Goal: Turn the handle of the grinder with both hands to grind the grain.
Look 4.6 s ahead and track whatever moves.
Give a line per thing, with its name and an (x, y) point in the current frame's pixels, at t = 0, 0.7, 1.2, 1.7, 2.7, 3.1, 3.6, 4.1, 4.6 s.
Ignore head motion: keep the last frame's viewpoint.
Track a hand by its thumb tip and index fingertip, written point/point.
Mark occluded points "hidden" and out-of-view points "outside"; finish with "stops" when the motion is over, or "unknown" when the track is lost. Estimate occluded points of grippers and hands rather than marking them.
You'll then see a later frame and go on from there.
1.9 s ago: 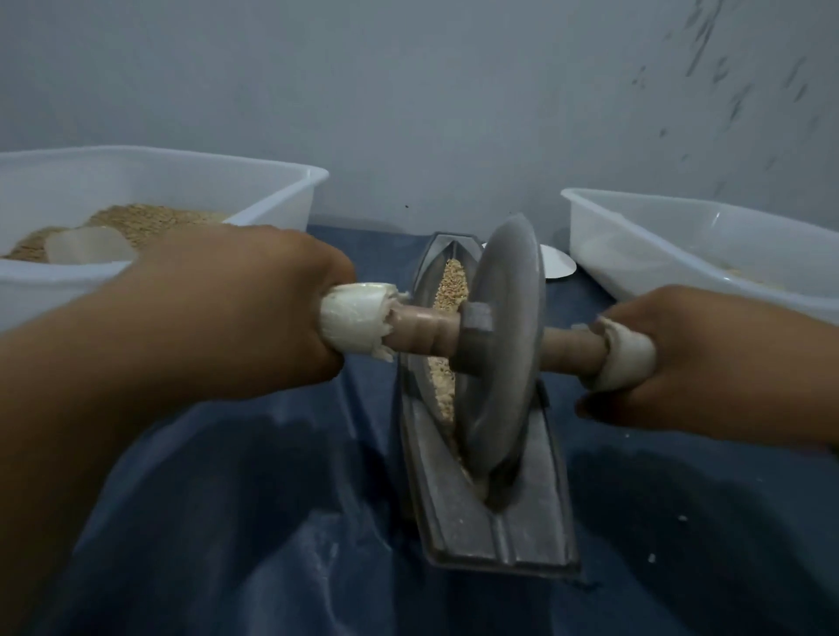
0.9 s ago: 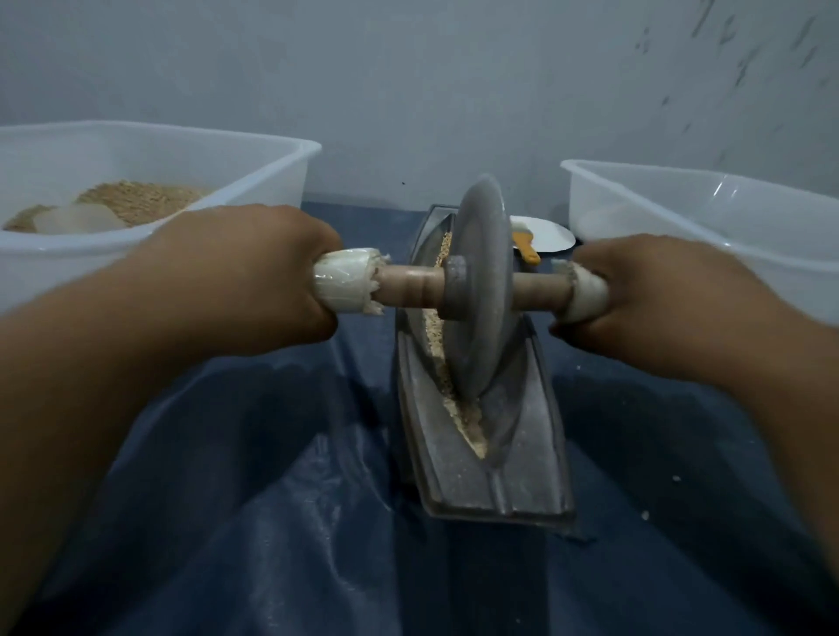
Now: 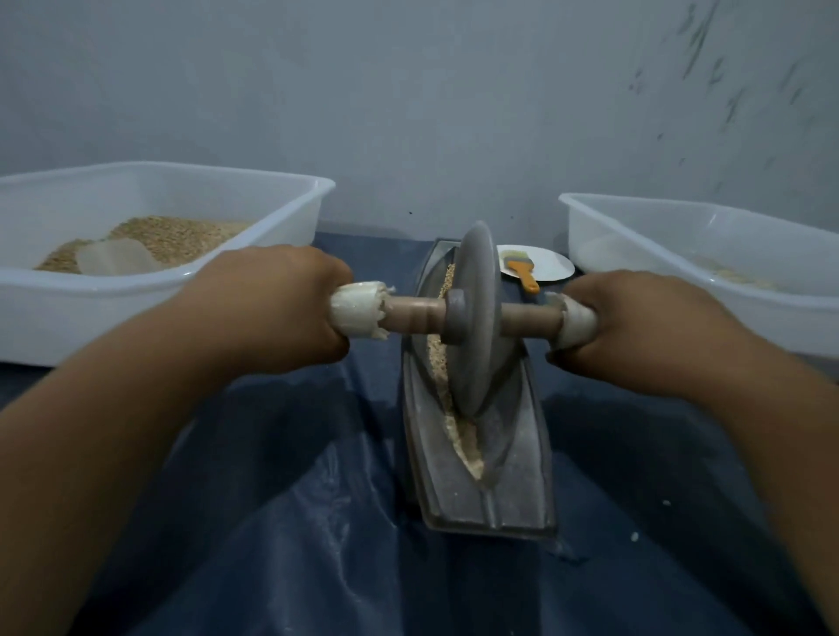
metal grinding wheel with wooden handle: (475, 319) (478, 324) (487, 342) (472, 275) (464, 293) (477, 292) (482, 306) (474, 318) (468, 308)
left hand: (339, 340)/(335, 322) (341, 334)/(339, 315) (344, 330)/(341, 317) (371, 274)/(380, 264) (368, 319)/(372, 298) (379, 294)/(384, 275) (378, 313)/(383, 289) (366, 323)/(359, 309) (385, 340)/(384, 304)
right hand: (547, 347)/(565, 336) (559, 361)/(568, 343) (570, 385)/(553, 357) (536, 302)/(551, 292) (542, 325)/(555, 307) (542, 330)/(550, 317) (554, 353)/(564, 338) (561, 357)/(575, 341) (550, 338)/(562, 322)

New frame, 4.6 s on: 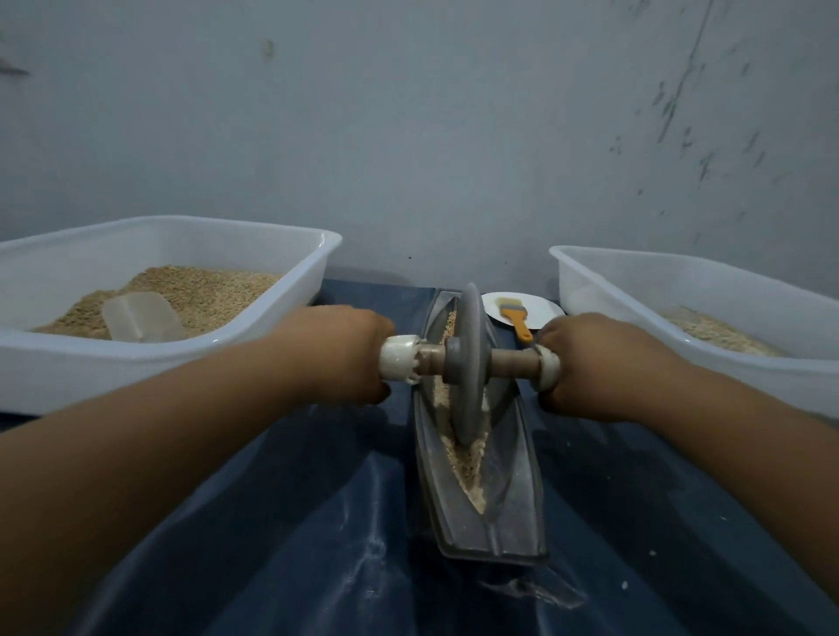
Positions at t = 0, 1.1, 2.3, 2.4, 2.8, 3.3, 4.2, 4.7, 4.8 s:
metal grinding wheel with wooden handle: (468, 362) (473, 345) (477, 377) (472, 366) (477, 376) (480, 371) (476, 346) (465, 341) (466, 356)
left hand: (391, 393)/(390, 357) (391, 356)/(393, 337) (375, 367)/(364, 363) (383, 360)/(371, 354) (373, 364)/(365, 360) (375, 360)/(363, 356) (392, 346)/(394, 333) (389, 354)/(388, 340) (378, 362)/(370, 353)
right hand: (544, 391)/(555, 377) (534, 379)/(546, 369) (551, 399)/(570, 395) (545, 385)/(560, 384) (551, 393)/(572, 393) (551, 391)/(570, 390) (535, 382)/(548, 373) (532, 369)/(543, 360) (540, 379)/(551, 371)

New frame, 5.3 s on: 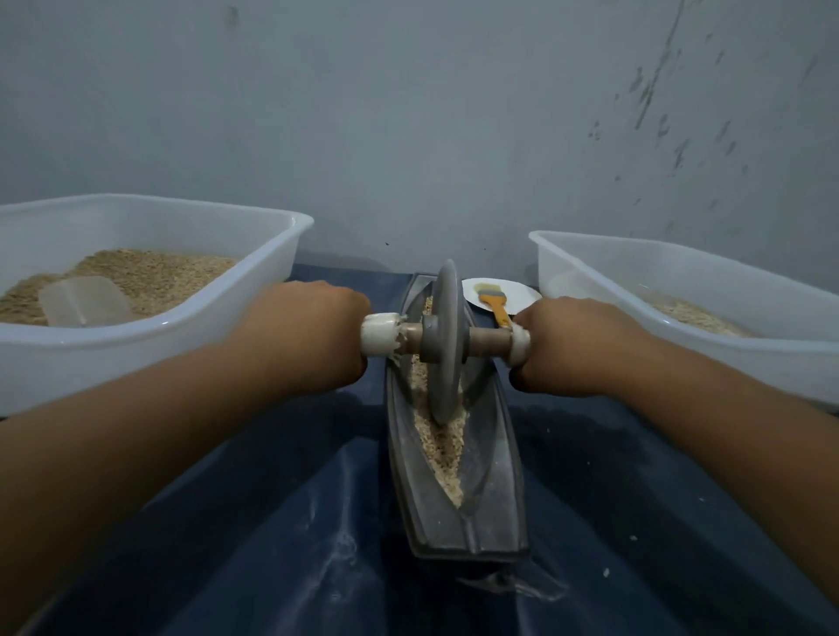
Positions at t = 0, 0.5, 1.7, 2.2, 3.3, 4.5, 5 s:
metal grinding wheel with wooden handle: (446, 341) (448, 343) (454, 350) (435, 358) (457, 346) (451, 352) (454, 342)
left hand: (354, 346)/(343, 336) (356, 344)/(346, 339) (363, 344)/(353, 337) (346, 375)/(331, 363) (378, 335)/(372, 325) (367, 345)/(355, 338) (374, 335)/(362, 326)
right hand: (518, 368)/(529, 358) (517, 368)/(527, 360) (519, 367)/(531, 366) (514, 346)/(535, 348) (513, 358)/(526, 362) (516, 361)/(534, 362) (512, 349)/(528, 356)

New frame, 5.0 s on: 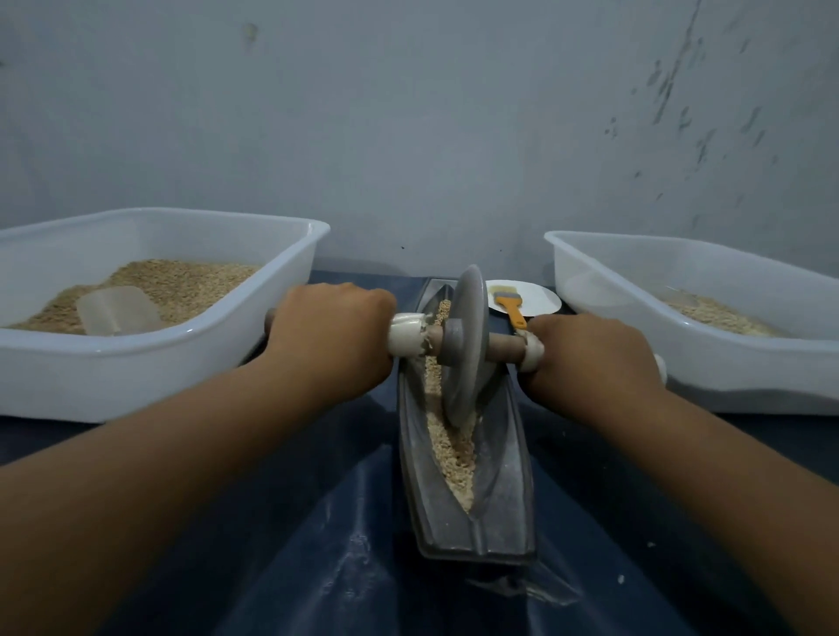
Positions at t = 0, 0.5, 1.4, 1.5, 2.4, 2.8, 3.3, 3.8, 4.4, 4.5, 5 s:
metal grinding wheel with wooden handle: (465, 345) (466, 331) (470, 334) (468, 334) (455, 332) (459, 333) (470, 324) (463, 326) (461, 324) (467, 327) (466, 336)
left hand: (387, 338)/(375, 330) (385, 332)/(376, 321) (386, 331)/(379, 319) (386, 331)/(373, 319) (380, 337)/(364, 328) (383, 337)/(367, 328) (393, 328)/(384, 313) (388, 335)/(381, 319) (387, 338)/(385, 322) (389, 335)/(388, 317) (388, 346)/(388, 327)
right hand: (525, 351)/(540, 358) (519, 348)/(536, 347) (518, 350)/(534, 351) (519, 351)/(533, 353) (515, 344)/(530, 339) (520, 350)/(533, 346) (519, 366)/(530, 357) (517, 360)/(528, 348) (514, 355)/(527, 342) (515, 362)/(527, 350) (520, 375)/(526, 362)

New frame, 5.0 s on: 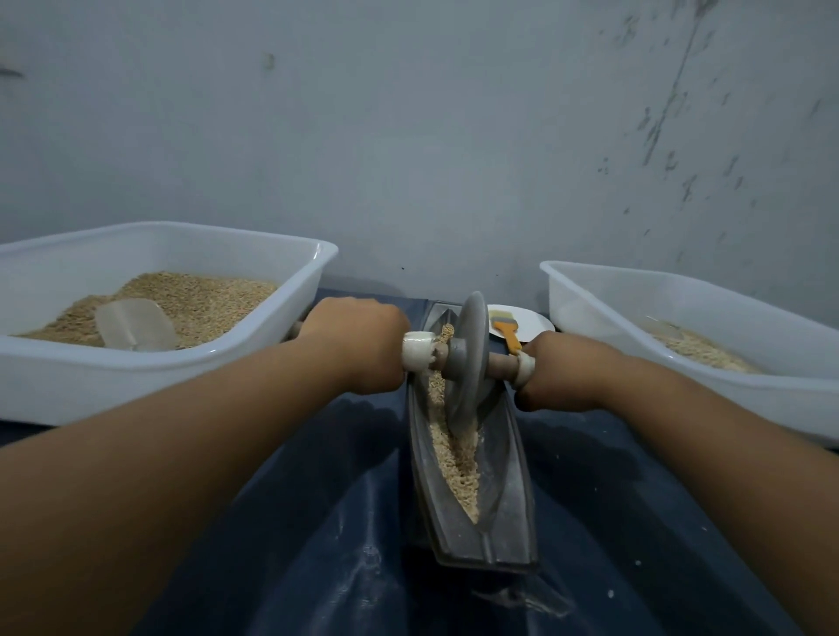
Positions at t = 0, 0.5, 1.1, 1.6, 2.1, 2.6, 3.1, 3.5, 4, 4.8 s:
metal grinding wheel with wooden handle: (468, 361) (469, 376) (466, 393) (461, 393) (458, 390) (471, 394) (475, 398) (476, 398) (467, 404) (459, 396)
left hand: (395, 367)/(395, 349) (390, 378)/(388, 363) (379, 396)/(366, 385) (382, 393)/(372, 384) (387, 391)/(381, 378) (391, 374)/(387, 363) (395, 380)/(387, 368) (399, 377)/(389, 365) (375, 412)/(370, 397) (381, 389)/(369, 383)
right hand: (517, 399)/(524, 387) (527, 422)/(535, 407) (533, 428)/(546, 416) (527, 416)/(534, 410) (520, 406)/(532, 403) (524, 412)/(533, 409) (528, 418)/(545, 417) (527, 415)/(548, 414) (536, 407)/(553, 407) (543, 388)/(535, 384)

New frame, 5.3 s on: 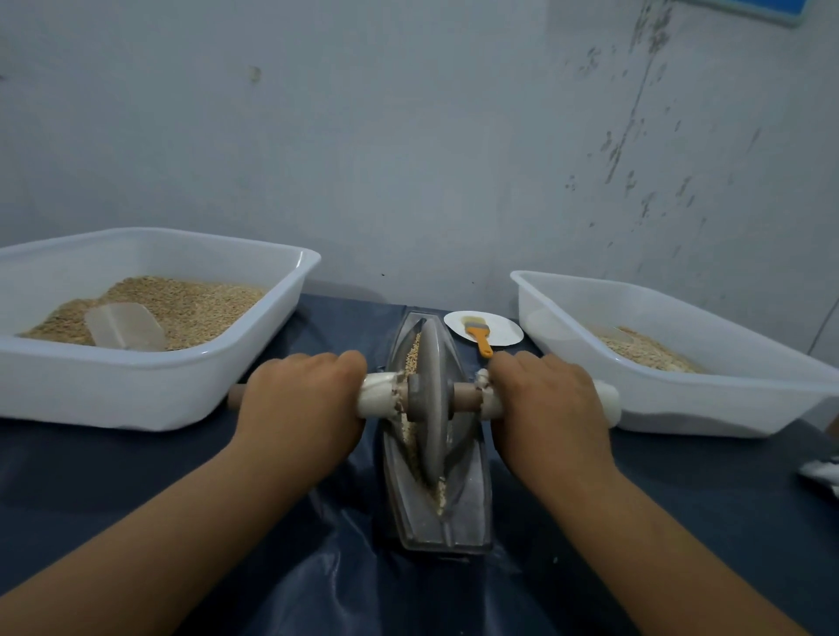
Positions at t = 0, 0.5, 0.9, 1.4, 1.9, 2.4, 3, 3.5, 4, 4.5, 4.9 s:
metal grinding wheel with wooden handle: (430, 397) (439, 399) (437, 385) (433, 383) (446, 381) (445, 382) (439, 386) (444, 386) (444, 375) (439, 367) (429, 352)
left hand: (358, 403)/(347, 391) (361, 412)/(354, 393) (377, 363)/(367, 359) (370, 366)/(362, 360) (379, 358)/(375, 351) (373, 364)/(372, 356) (363, 373)/(361, 367) (354, 391)/(365, 359) (373, 355)/(371, 348) (373, 355)/(374, 344) (369, 362)/(376, 346)
right hand: (505, 398)/(497, 391) (519, 420)/(500, 400) (501, 388)/(493, 380) (503, 386)/(495, 376) (501, 393)/(495, 383) (494, 397)/(493, 384) (495, 396)/(496, 390) (496, 404)/(501, 396) (488, 390)/(490, 384) (493, 386)/(495, 381) (485, 369)/(483, 355)

